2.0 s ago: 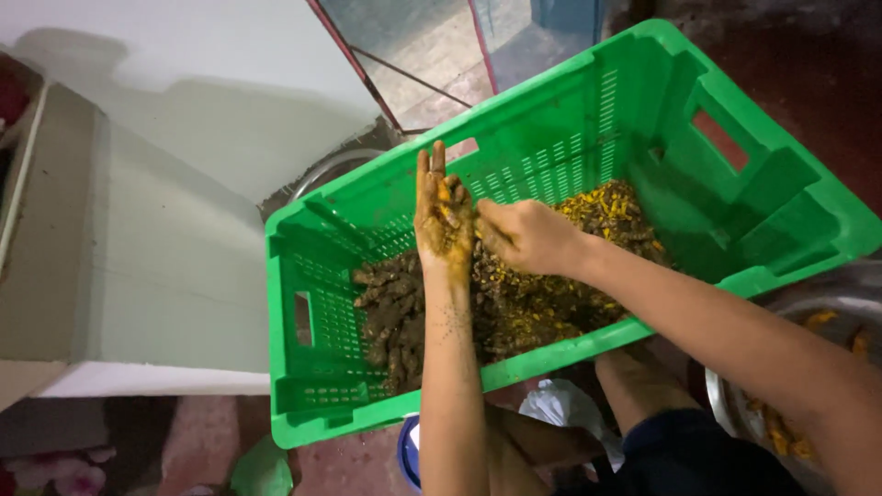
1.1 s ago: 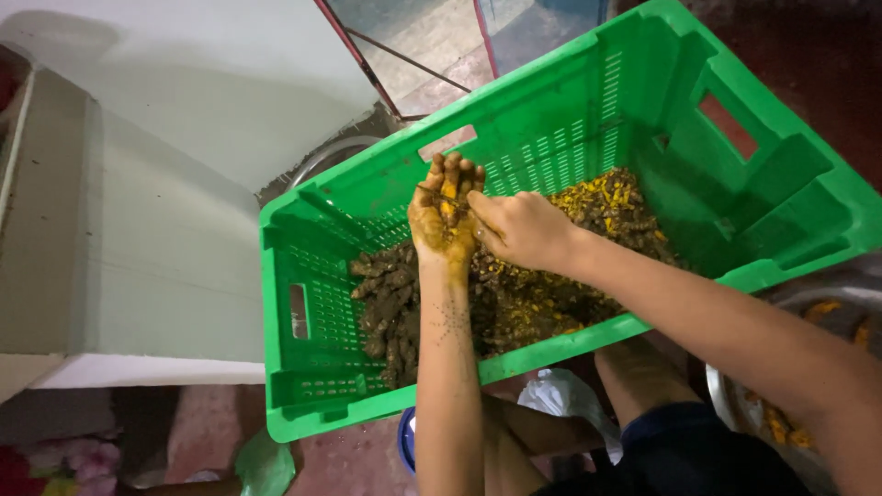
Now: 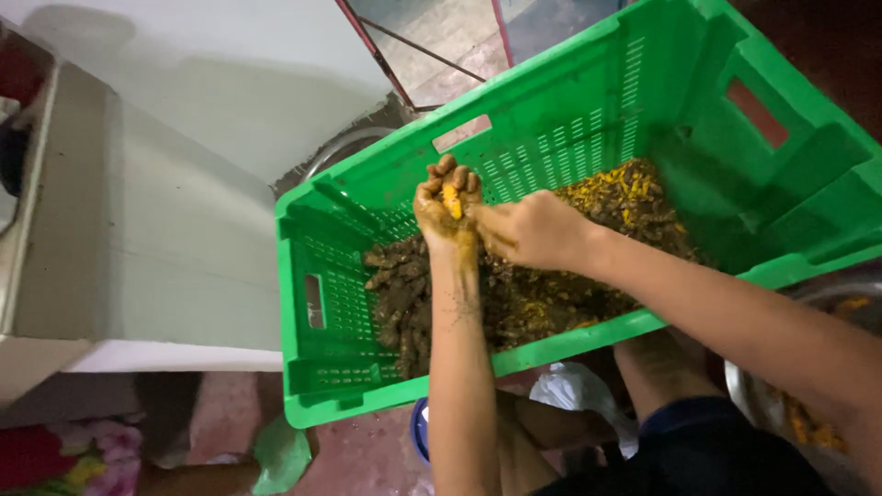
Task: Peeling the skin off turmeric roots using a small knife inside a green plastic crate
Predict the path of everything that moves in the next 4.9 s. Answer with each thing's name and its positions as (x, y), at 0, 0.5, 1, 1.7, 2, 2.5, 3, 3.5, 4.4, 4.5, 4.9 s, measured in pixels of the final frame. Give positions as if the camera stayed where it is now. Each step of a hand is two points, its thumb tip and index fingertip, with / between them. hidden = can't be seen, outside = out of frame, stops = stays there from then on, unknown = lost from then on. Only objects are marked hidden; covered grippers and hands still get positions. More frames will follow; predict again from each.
small knife: (462, 220) (462, 232) (469, 191) (468, 183) (468, 223) (473, 193) (485, 170) (469, 202) (480, 182) (475, 183) (466, 201)
small turmeric root: (452, 201) (435, 209) (459, 200) (461, 198) (456, 200) (449, 200) (471, 193) (454, 198) (475, 200) (467, 199) (466, 219)
left hand: (435, 184)/(431, 176) (423, 192)/(417, 184) (451, 164)/(434, 129) (446, 165)/(449, 136) (435, 172)/(438, 144) (426, 175)/(430, 144) (461, 167)/(464, 131) (407, 170)/(437, 152) (461, 154)/(465, 134) (450, 150)/(464, 133) (455, 162)/(461, 154)
right hand: (479, 230)/(471, 210) (486, 243)/(472, 222) (475, 224)/(478, 189) (487, 205)/(477, 183) (493, 234)/(477, 205) (492, 213)/(480, 188) (469, 211)/(479, 172) (492, 221)/(475, 197) (475, 232)/(478, 180) (483, 216)/(478, 180) (492, 222)/(476, 191)

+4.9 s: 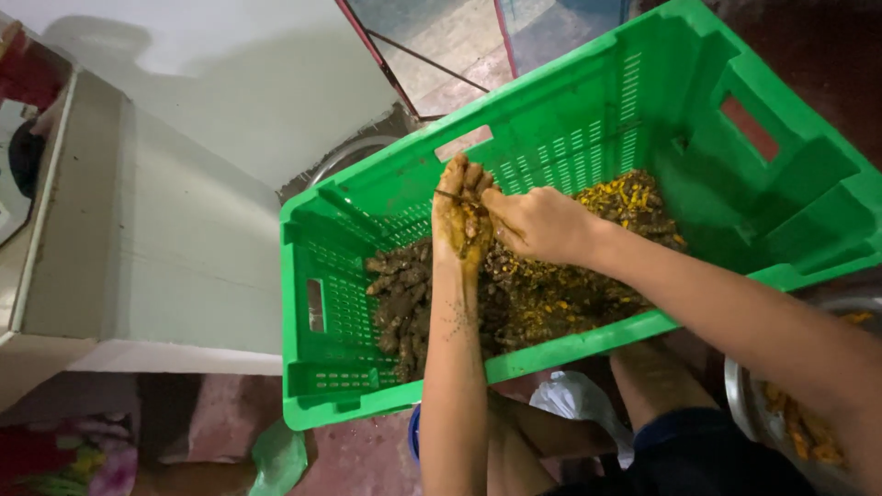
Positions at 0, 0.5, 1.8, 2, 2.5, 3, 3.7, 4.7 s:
small knife: (469, 201) (467, 204) (459, 207) (458, 233) (500, 159) (508, 145) (521, 128) (468, 225)
small turmeric root: (469, 219) (458, 215) (454, 212) (450, 206) (462, 202) (511, 170) (487, 170) (464, 197)
left hand: (459, 164)/(464, 156) (439, 161)/(443, 160) (430, 177)/(432, 174) (427, 179)/(432, 181) (423, 163)/(448, 152) (488, 154)/(524, 156) (483, 164)/(491, 149) (446, 176)/(441, 158)
right hand: (494, 222)/(478, 192) (486, 232)/(466, 196) (488, 239)/(474, 210) (485, 249)/(469, 225) (498, 208)/(492, 178) (505, 201)/(513, 156) (533, 155)/(537, 147) (495, 236)/(477, 209)

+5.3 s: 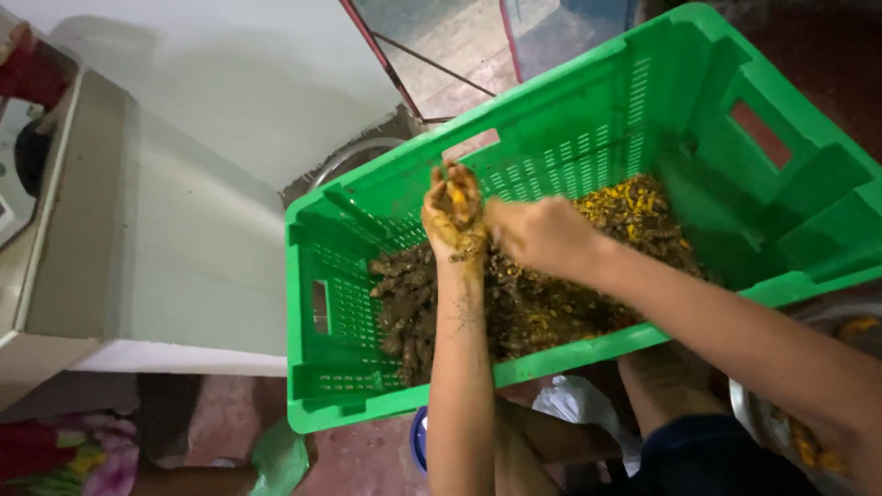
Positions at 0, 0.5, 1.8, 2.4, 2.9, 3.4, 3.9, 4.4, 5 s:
small knife: (477, 220) (481, 175) (467, 225) (475, 187) (463, 200) (466, 206) (463, 229) (489, 181) (471, 219)
small turmeric root: (458, 197) (475, 197) (453, 202) (469, 174) (458, 187) (459, 191) (455, 195) (472, 195) (466, 195)
left hand: (437, 185)/(436, 164) (470, 167)/(472, 137) (436, 183)/(434, 149) (455, 192)/(467, 155) (446, 178)/(449, 156) (445, 184)/(444, 161) (446, 182)/(443, 166) (454, 191)/(462, 146) (458, 174)/(448, 168)
right hand: (496, 230)/(485, 207) (476, 205)/(480, 193) (488, 234)/(469, 210) (473, 222)/(475, 199) (494, 219)/(475, 187) (489, 231)/(479, 204) (495, 243)/(483, 221) (498, 211)/(495, 188) (504, 235)/(482, 205)

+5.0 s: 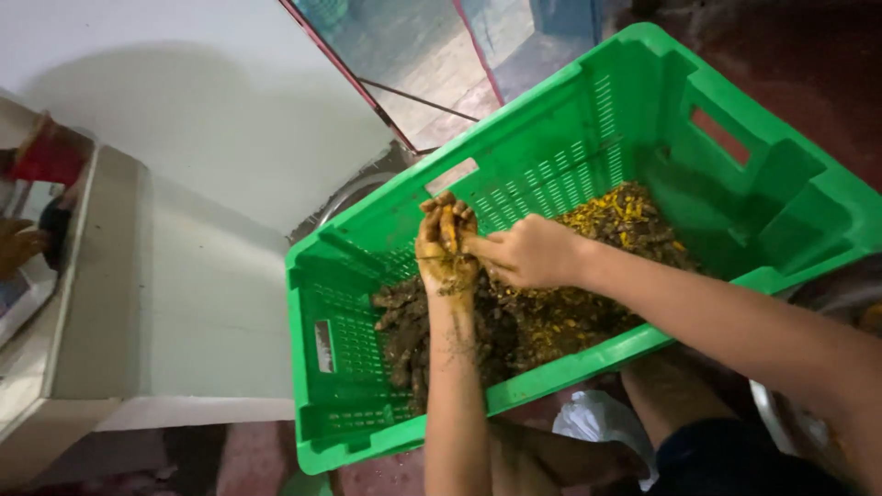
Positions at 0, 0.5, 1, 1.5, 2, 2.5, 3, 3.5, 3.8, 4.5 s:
small knife: (452, 254) (456, 212) (459, 218) (458, 202) (457, 220) (451, 255) (459, 220) (447, 252) (453, 240) (463, 227)
left hand: (439, 211)/(429, 206) (443, 208)/(434, 203) (446, 215)/(436, 196) (440, 213)/(445, 189) (438, 214)/(443, 184) (391, 228)/(436, 184) (447, 205)/(435, 179) (429, 215)/(427, 202) (424, 212)/(426, 210) (425, 209)/(433, 213)
right hand: (484, 265)/(461, 239) (480, 244)/(466, 221) (460, 256)/(465, 223) (480, 234)/(471, 204) (480, 244)/(464, 224) (488, 272)/(473, 247) (488, 241)/(474, 211) (483, 272)/(467, 246) (480, 261)/(467, 236) (482, 250)/(465, 219)

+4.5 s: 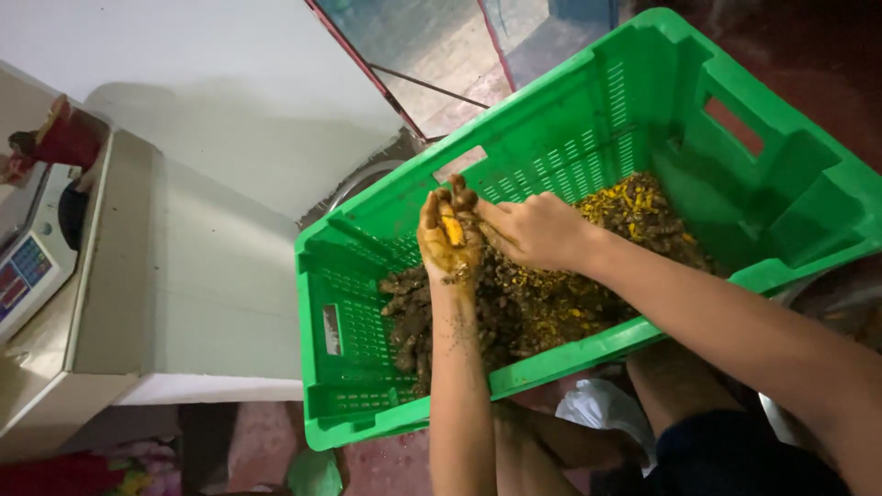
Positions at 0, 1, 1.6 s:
small knife: (469, 211) (460, 230) (462, 247)
left hand: (432, 194)/(439, 197) (432, 211)/(437, 217) (451, 212)/(456, 220)
right hand: (487, 234)/(471, 204) (481, 256)/(467, 229) (490, 269)/(479, 251)

